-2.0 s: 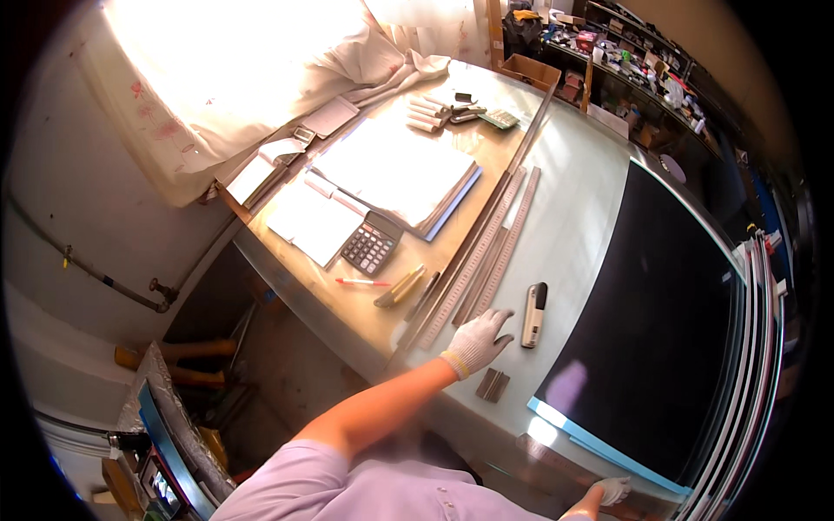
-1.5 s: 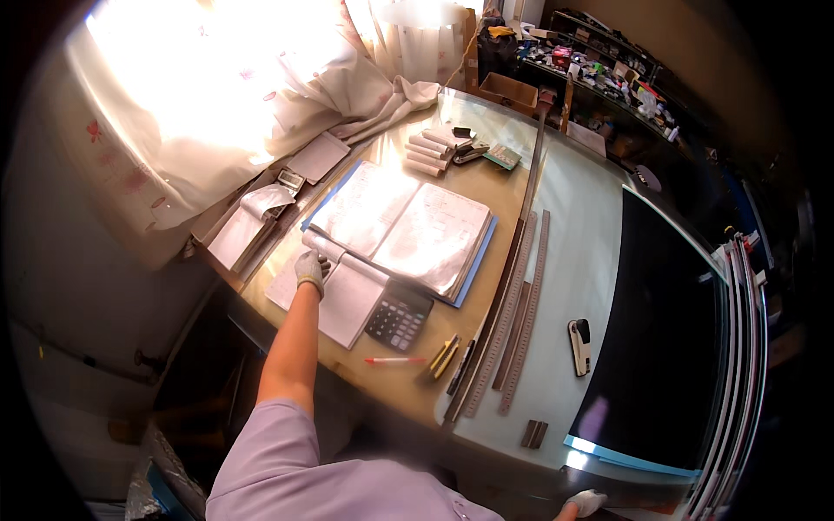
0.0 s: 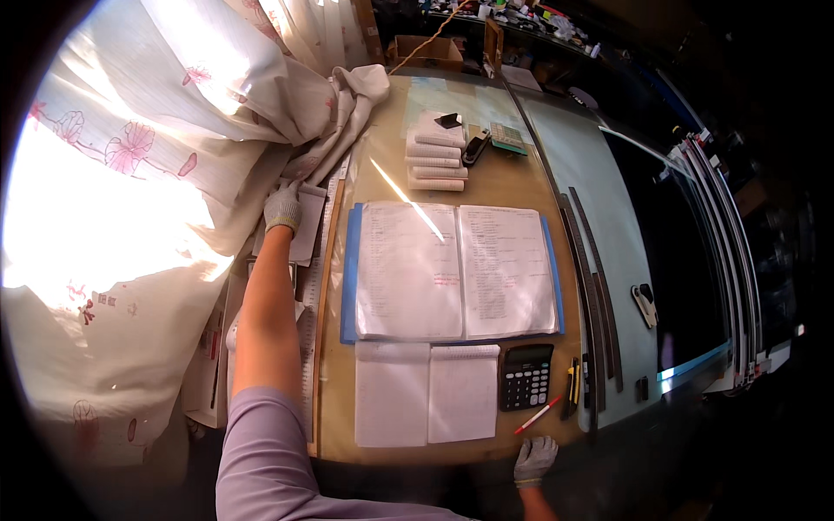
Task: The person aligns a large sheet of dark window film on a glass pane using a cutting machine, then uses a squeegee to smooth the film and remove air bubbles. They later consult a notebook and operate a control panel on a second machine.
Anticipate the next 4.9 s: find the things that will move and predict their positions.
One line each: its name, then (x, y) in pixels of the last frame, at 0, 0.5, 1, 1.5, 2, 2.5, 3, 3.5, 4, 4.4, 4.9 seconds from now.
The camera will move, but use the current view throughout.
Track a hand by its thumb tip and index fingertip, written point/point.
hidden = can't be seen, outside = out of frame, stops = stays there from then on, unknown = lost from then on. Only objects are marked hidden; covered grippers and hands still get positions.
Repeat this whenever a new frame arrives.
white top-bound notepad: (305, 224) (297, 223) (400, 360) (555, 479) (558, 518) outside outside (561, 503) (568, 504) outside outside
left hand: (293, 196)/(299, 186) (283, 179)/(285, 176) (356, 332)/(366, 317) (522, 471)/(520, 445) (556, 500)/(567, 482) (543, 502)/(547, 479) outside/(547, 503) (529, 502)/(533, 483) (552, 509)/(568, 493) (557, 504)/(567, 486) (549, 502)/(563, 481)
right hand: (527, 441)/(533, 444) (531, 441)/(538, 443) (540, 424)/(549, 421) (585, 470)/(584, 450) outside/(589, 514) outside/(578, 513) (624, 511)/(630, 497) outside/(635, 520) outside/(610, 506) outside/(615, 520) outside

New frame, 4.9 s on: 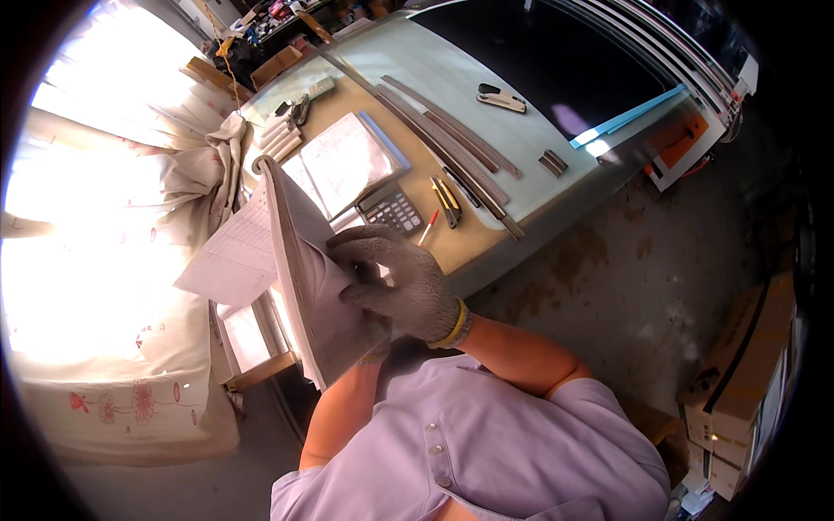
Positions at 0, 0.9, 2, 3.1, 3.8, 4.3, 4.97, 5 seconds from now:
white top-bound notepad: (306, 271) (375, 246) (400, 255) (281, 252) (275, 268) (293, 286) (351, 256) (347, 250)
left hand: (340, 265)/(354, 246) (328, 257)/(331, 242) (339, 244)/(349, 234) (305, 265)/(326, 241) (315, 266)/(333, 239) (311, 269)/(322, 243) (302, 253)/(303, 236) (304, 252)/(304, 234)
right hand: (351, 298)/(338, 251) (441, 312)/(413, 264) (472, 233)/(512, 210) (355, 266)/(360, 234) (332, 289)/(321, 233) (346, 280)/(333, 257) (410, 293)/(379, 258) (401, 303)/(369, 275)

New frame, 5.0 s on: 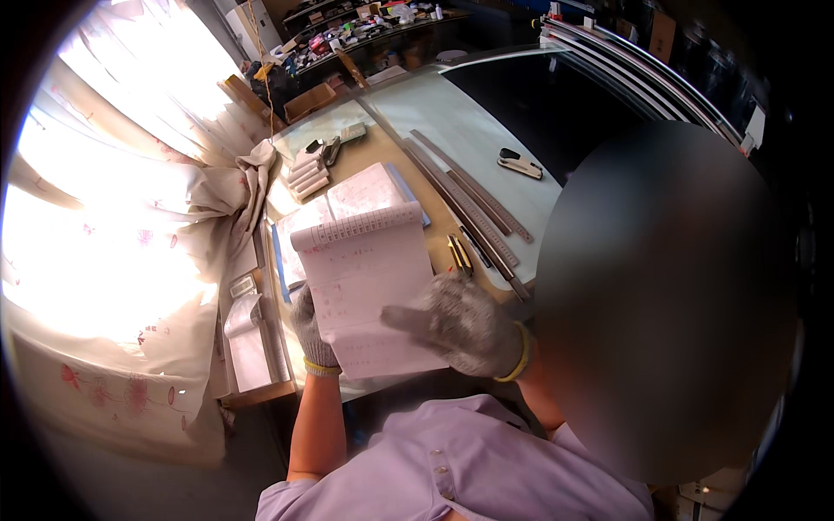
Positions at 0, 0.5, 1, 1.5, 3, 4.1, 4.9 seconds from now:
white top-bound notepad: (370, 294) (363, 287) (365, 286) (304, 300) (310, 315) (382, 290) (377, 288)
left hand: (326, 289)/(328, 273) (325, 291)/(330, 279) (329, 299)/(338, 279) (315, 305)/(325, 284) (385, 314)/(387, 295) (334, 288)/(337, 274) (335, 306)/(340, 292)
right hand: (416, 345)/(392, 318) (415, 352)/(408, 333) (421, 286)/(420, 274) (349, 325)/(348, 265) (381, 313)/(364, 306) (442, 377)/(412, 358) (458, 274)/(455, 264)

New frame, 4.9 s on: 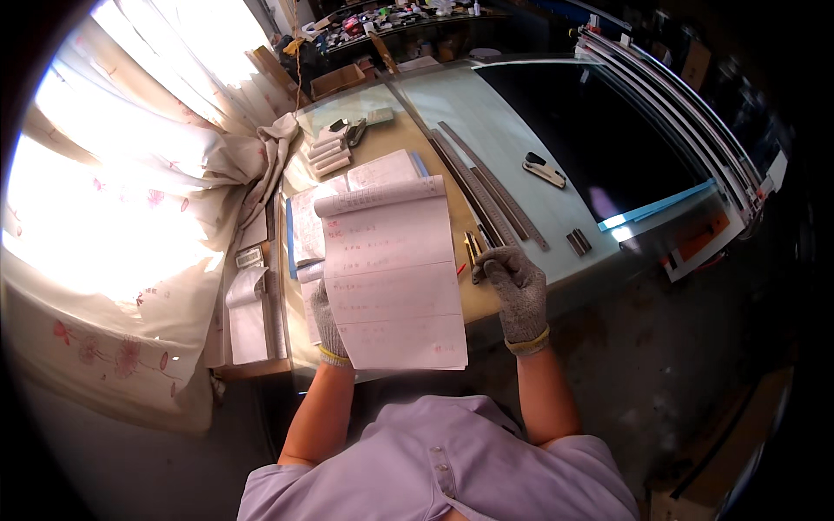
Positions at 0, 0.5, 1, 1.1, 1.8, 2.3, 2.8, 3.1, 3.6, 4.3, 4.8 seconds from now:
white top-bound notepad: (392, 276) (333, 267) (306, 271) (307, 270) (303, 288) (413, 301) (404, 283) (406, 288) (401, 282) stops
left hand: (348, 290)/(354, 276) (334, 289)/(350, 271) (327, 294)/(344, 276) (329, 294)/(347, 276) (351, 290)/(363, 273) (362, 277)/(362, 262) (357, 277)/(356, 260) (354, 280)/(356, 265) (347, 277)/(357, 267) (350, 273)/(359, 264) unknown
right hand: (478, 273)/(476, 263) (375, 304)/(381, 253) (354, 316)/(364, 257) (355, 313)/(366, 257) (377, 320)/(382, 303) (524, 281)/(533, 254) (459, 363)/(436, 359) (444, 312)/(435, 272) (434, 342)/(420, 314) (437, 340)/(427, 316) (440, 343)/(421, 321)

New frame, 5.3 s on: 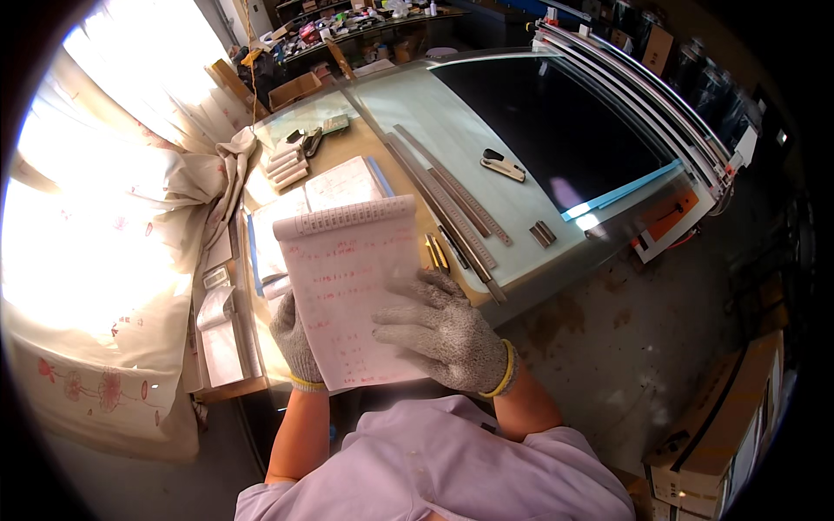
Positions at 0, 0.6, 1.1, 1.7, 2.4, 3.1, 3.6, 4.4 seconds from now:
white top-bound notepad: (356, 294) (358, 293) (357, 298) (354, 299) (354, 300) (348, 304) (346, 313) (357, 328)
left hand: (305, 292)/(317, 285) (308, 293)/(319, 285) (308, 298)/(313, 282) (299, 300)/(309, 289) (300, 300)/(309, 288) (299, 304)/(309, 294) (296, 308)/(304, 297) (315, 316)/(311, 298)
right hand: (405, 355)/(380, 334) (405, 357)/(383, 336) (395, 381)/(389, 331) (416, 335)/(448, 337) (418, 337)/(449, 338) (415, 343)/(438, 342) (413, 353)/(433, 354) (417, 369)/(436, 367)

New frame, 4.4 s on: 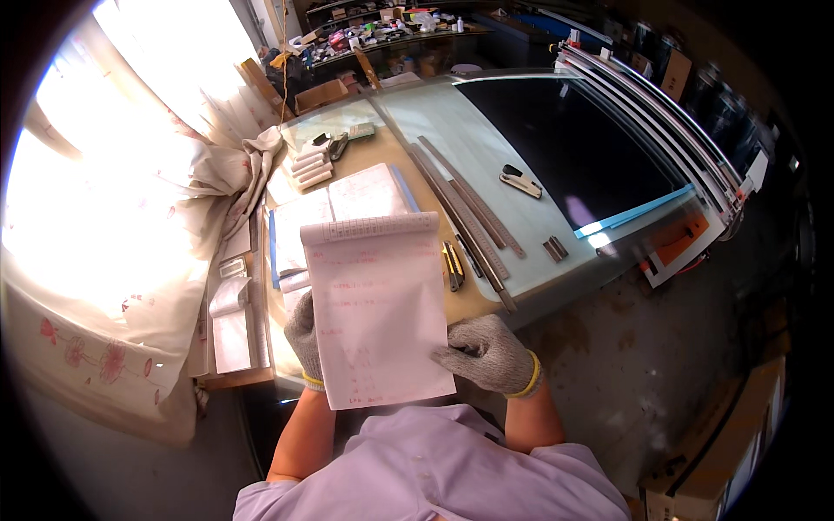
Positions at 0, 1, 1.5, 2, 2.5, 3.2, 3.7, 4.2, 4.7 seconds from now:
white top-bound notepad: (379, 311) (381, 319) (338, 287) (302, 274) (247, 240) (236, 232) stops
left hand: (335, 304)/(333, 286) (345, 307)/(348, 305) (297, 278)/(301, 254) (283, 293)/(289, 290) (237, 247)/(233, 250) (258, 255)/(253, 247) (358, 328)/(360, 319) (344, 303)/(343, 321) (276, 287)/(279, 291)
right hand: (432, 358)/(449, 358) (399, 281)/(395, 268) (359, 281)/(349, 262) (375, 259)/(378, 241) (460, 327)/(471, 313) (453, 296)/(457, 279) (448, 281)/(456, 272) (486, 307)/(491, 314) (486, 326)/(496, 333)

